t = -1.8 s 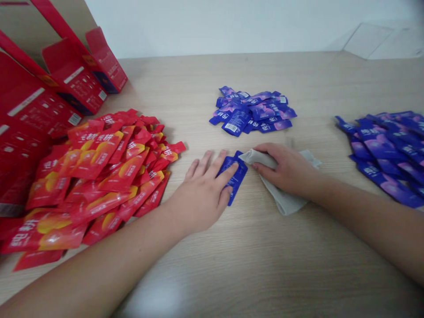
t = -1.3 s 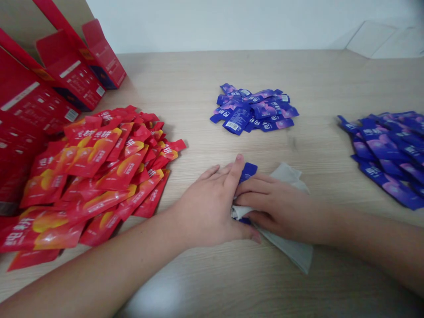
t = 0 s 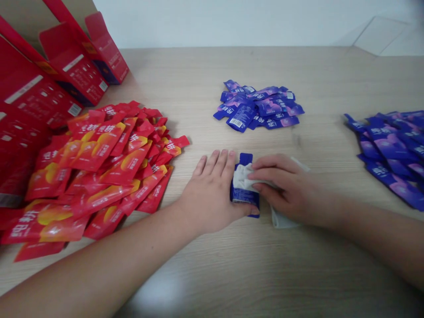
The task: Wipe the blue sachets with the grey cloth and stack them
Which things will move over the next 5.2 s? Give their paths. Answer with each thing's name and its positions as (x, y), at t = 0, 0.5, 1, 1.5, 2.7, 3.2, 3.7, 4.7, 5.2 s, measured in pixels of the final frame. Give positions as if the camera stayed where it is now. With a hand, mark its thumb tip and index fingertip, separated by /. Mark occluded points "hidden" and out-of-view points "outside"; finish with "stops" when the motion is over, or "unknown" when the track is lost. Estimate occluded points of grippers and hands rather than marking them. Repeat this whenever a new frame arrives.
grey cloth: (278, 194) (284, 212) (287, 211) (289, 203) (287, 214) (282, 215) (289, 210) (288, 197) (289, 218)
left hand: (257, 210)/(235, 155) (257, 208)/(234, 158) (256, 214)/(242, 157) (255, 223)/(244, 159) (250, 206)/(238, 155) (254, 207)/(236, 160) (251, 201)/(242, 155) (253, 209)/(245, 151) (251, 202)/(244, 155)
right hand: (256, 188)/(247, 182) (254, 204)/(246, 197) (250, 199)/(242, 198) (255, 201)/(244, 199) (251, 196)/(241, 192) (260, 189)/(253, 182) (255, 185)/(247, 181) (255, 171)/(247, 166) (252, 201)/(243, 199)

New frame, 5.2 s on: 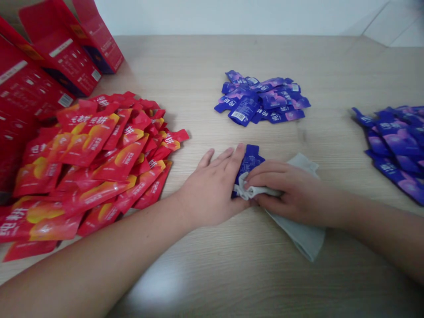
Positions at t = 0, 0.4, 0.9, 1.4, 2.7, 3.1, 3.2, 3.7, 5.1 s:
grey cloth: (295, 216) (294, 186) (293, 213) (300, 174) (309, 207) (304, 189) (303, 188) (304, 188) (299, 187)
blue sachet: (248, 174) (251, 176) (248, 175) (260, 159) (278, 141) outside outside hidden hidden
left hand: (254, 199)/(247, 150) (258, 210)/(246, 152) (256, 208)/(247, 152) (246, 177)/(252, 165) (261, 196)/(278, 179) (256, 204)/(272, 184) (254, 203)/(271, 183) (258, 205)/(273, 182) (260, 205)/(273, 181)
right hand: (256, 198)/(246, 196) (262, 157)/(256, 154) (256, 204)/(247, 206) (276, 140)/(272, 140) (282, 143)/(275, 143) outside outside (346, 95)/(346, 86) unknown

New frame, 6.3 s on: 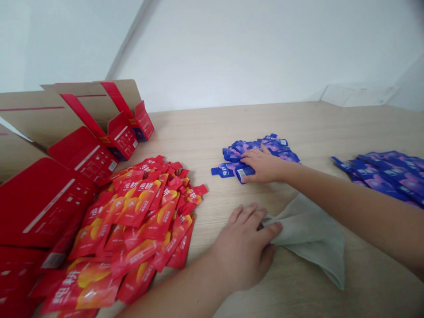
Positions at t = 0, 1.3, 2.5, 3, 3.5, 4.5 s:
grey cloth: (311, 234) (304, 239) (295, 243) (296, 236) (299, 247) (305, 250)
blue sachet: (247, 172) (289, 251) (274, 231) stops
left hand: (274, 250)/(282, 227) (279, 269)/(263, 216) (276, 253)/(257, 202) (276, 255)/(256, 199) (278, 267)/(256, 202) (276, 264)/(258, 202)
right hand: (240, 179)/(237, 163) (284, 223)/(271, 219) (275, 246)/(268, 236) (267, 224)/(256, 221) (280, 247)/(265, 244) (275, 243)/(268, 244)

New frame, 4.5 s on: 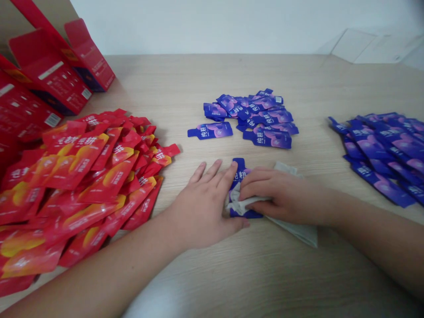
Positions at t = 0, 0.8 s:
grey cloth: (278, 210) (280, 197)
left hand: (247, 222)/(237, 164) (247, 213)/(233, 163)
right hand: (249, 204)/(240, 205) (250, 175)/(245, 170)

